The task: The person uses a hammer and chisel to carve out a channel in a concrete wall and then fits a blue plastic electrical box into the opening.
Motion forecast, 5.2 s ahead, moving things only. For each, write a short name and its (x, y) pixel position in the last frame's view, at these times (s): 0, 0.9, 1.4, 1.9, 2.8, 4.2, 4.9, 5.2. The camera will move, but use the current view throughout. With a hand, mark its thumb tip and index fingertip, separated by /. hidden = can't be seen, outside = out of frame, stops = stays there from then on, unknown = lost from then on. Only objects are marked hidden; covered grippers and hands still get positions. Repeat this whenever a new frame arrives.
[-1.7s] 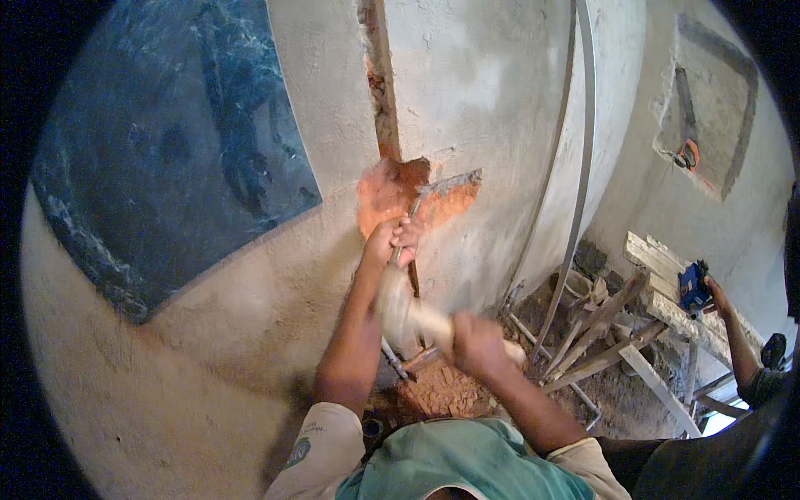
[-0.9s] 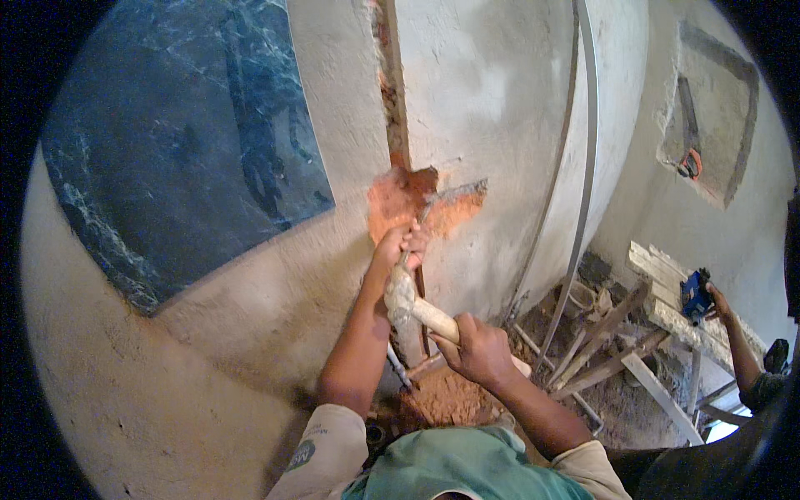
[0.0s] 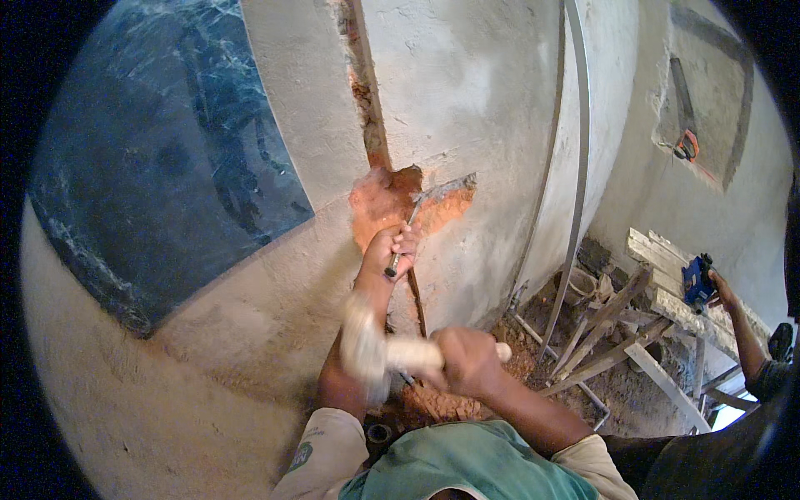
wooden-handled hammer: (410, 354) (453, 368) (429, 346) (503, 318) (624, 250) (636, 240) (658, 262) (565, 250)
steel chisel: (402, 239) (406, 245) (397, 234) (421, 244) (461, 196) (460, 204) (467, 212) (468, 203)
left hand: (406, 224)/(411, 222) (404, 225)/(413, 229) (402, 216)/(402, 216) (418, 221)/(425, 231) (444, 187)/(448, 192) (452, 192)/(455, 194) (458, 198)/(460, 201) (454, 192)/(456, 200)
right hand: (425, 359)/(443, 344) (452, 377)/(471, 352) (433, 359)/(453, 340) (491, 342)/(502, 327) (600, 280)/(587, 259) (610, 262)/(596, 251) (645, 285)/(618, 262) (566, 277)/(560, 278)

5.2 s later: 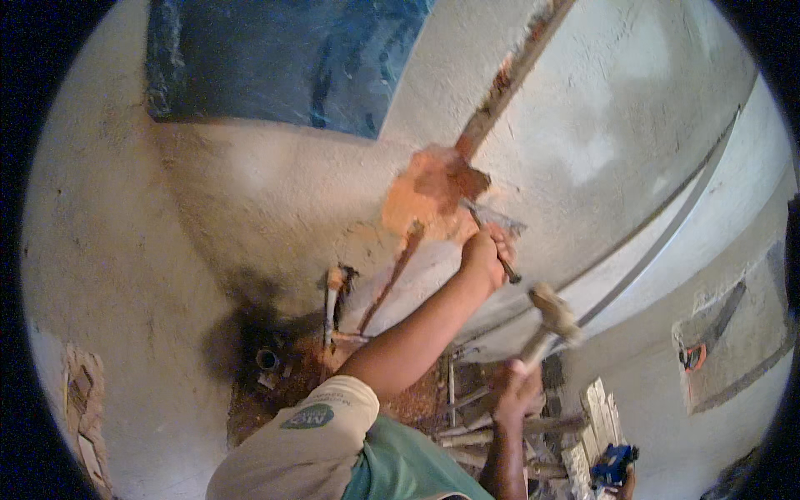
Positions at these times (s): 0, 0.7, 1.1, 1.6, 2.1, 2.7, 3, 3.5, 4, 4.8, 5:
wooden-handled hammer: (538, 347) (598, 357) (609, 340) (547, 302) (566, 305) (573, 329) (668, 391) (627, 357) (578, 374) (530, 319) (639, 346)
steel chisel: (494, 245) (497, 252) (504, 228) (499, 217) (501, 225) (493, 247) (494, 224) (491, 222) (473, 257) (496, 222) (492, 222)
left hand: (490, 227)/(486, 234) (492, 233)/(498, 239) (488, 210)/(496, 215) (491, 202)/(496, 206) (483, 197)/(488, 203) (483, 220)/(489, 232) (482, 207)/(491, 215) (479, 205)/(486, 212) (470, 235)/(480, 246) (492, 215)/(492, 216) (491, 211)/(490, 213)
right hand: (521, 369)/(514, 366) (591, 373)/(571, 370) (590, 349)/(581, 338) (562, 319)/(552, 328) (562, 312)/(551, 326) (569, 343)/(555, 355) (658, 388)/(635, 352) (603, 355)/(580, 329) (563, 395)/(549, 378) (521, 330)/(510, 338) (614, 357)/(591, 338)

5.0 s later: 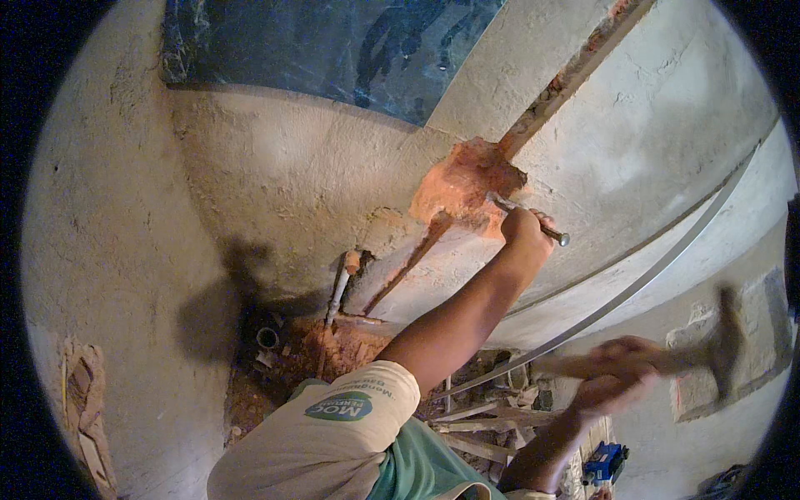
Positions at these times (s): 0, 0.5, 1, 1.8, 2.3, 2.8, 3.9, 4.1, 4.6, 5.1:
wooden-handled hammer: (662, 361) (567, 359) (501, 362) (501, 405) (559, 427) (487, 364) (473, 420) (452, 316) (459, 345) (529, 392)
steel chisel: (530, 221) (511, 267) (501, 263) (441, 278) (454, 229) (457, 237) (487, 191) (474, 183) (464, 211) (499, 210)
left hand: (530, 210)/(530, 212) (512, 249)/(515, 256) (509, 249)/(509, 255) (461, 252)/(462, 260) (455, 209)/(459, 219) (460, 212)/(469, 222) (508, 166)/(515, 180) (494, 158)/(499, 173) (478, 180)/(483, 191) (506, 175)/(510, 186)
right hand: (641, 369)/(620, 349) (556, 372)/(542, 371) (489, 366)/(487, 365) (486, 409)/(479, 404) (532, 438)/(525, 414) (473, 369)/(466, 364) (439, 353)/(447, 354) (427, 335)/(435, 326) (443, 349)/(444, 345) (507, 384)/(497, 357)

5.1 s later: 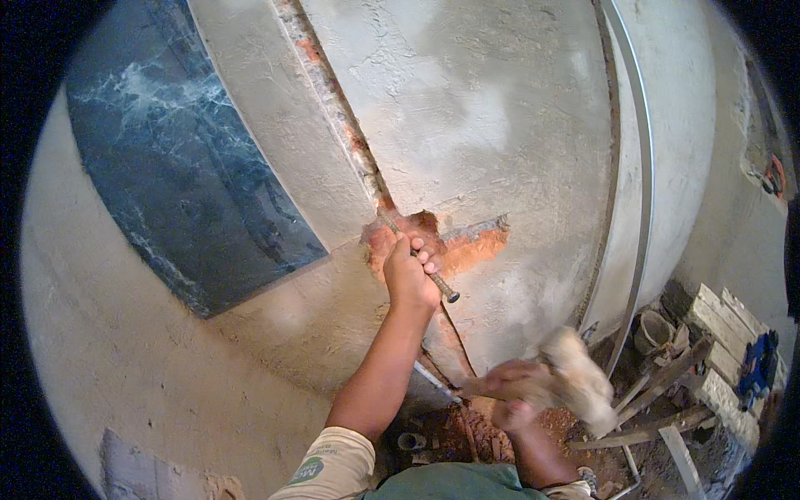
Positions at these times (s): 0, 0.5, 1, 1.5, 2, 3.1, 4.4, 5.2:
wooden-handled hammer: (550, 387) (589, 301) (569, 241) (584, 253) (590, 224) (669, 298) (551, 327) (528, 296)
steel chisel: (419, 259) (428, 225) (425, 198) (433, 204) (428, 166) (433, 215) (402, 244) (445, 432)
left hand: (401, 232)/(410, 236) (409, 204)/(412, 207) (405, 187)/(407, 189) (413, 189)/(422, 191) (397, 167)/(404, 166) (418, 193)/(421, 198) (405, 239)/(416, 245) (446, 421)/(452, 425)
right hand: (502, 396)/(499, 372) (585, 334)/(570, 326) (580, 272)/(559, 279) (582, 278)/(565, 287) (569, 255)/(565, 251) (654, 339)/(616, 282) (548, 343)/(545, 347) (512, 295)/(500, 307)

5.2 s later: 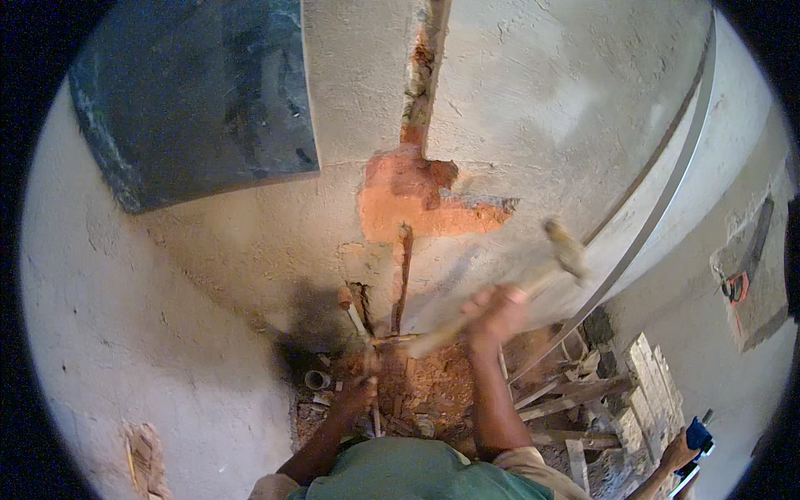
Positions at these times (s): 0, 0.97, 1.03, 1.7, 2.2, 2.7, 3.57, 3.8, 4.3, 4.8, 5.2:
wooden-handled hammer: (519, 291) (512, 349) (519, 352) (606, 402) (593, 379) (542, 308) (601, 419) (508, 332) (511, 361) (515, 464) (516, 459)
steel chisel: (372, 390) (417, 331) (428, 321) (475, 227) (485, 214) (478, 205) (479, 218) (473, 212) (474, 240) (465, 243) (467, 237)
left hand: (377, 379)/(380, 383) (403, 343)/(414, 341) (428, 320)/(439, 316) (478, 216)/(484, 227) (484, 199)/(491, 208) (482, 191)/(487, 198) (481, 204)/(486, 213) (473, 201)/(480, 208) (478, 226)/(485, 237) (471, 233)/(476, 243) (471, 225)/(475, 235)
right hand: (505, 285)/(485, 290) (498, 359)/(497, 361) (508, 365)/(510, 365) (593, 422)/(593, 391) (582, 391)/(574, 364) (563, 350)/(575, 355) (576, 431)/(572, 396) (495, 364)/(506, 357) (491, 369)/(501, 372) (464, 429)/(487, 407) (472, 428)/(488, 391)

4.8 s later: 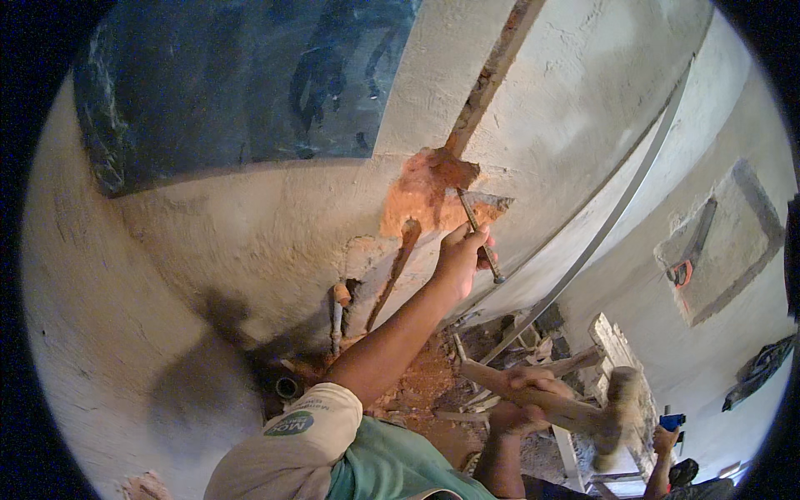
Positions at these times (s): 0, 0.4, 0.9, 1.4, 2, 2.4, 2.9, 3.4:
wooden-handled hammer: (569, 411) (568, 407) (547, 372) (518, 304) (536, 345) (581, 414) (518, 348) (600, 360)
steel chisel: (479, 235) (480, 229) (484, 223) (478, 203) (488, 248) (483, 240) (485, 234) (487, 218)
left hand: (486, 226)/(488, 235) (485, 219)/(487, 228) (486, 209)/(489, 216) (493, 193)/(497, 200) (494, 238)/(496, 243) (490, 233)/(492, 239) (482, 225)/(486, 232) (492, 206)/(498, 214)
right hand: (524, 393)/(527, 374) (529, 390)/(525, 360) (531, 362)/(517, 341) (533, 315)/(521, 318) (526, 353)/(520, 357) (557, 418)/(564, 384) (500, 356)/(499, 351) (574, 368)/(563, 339)

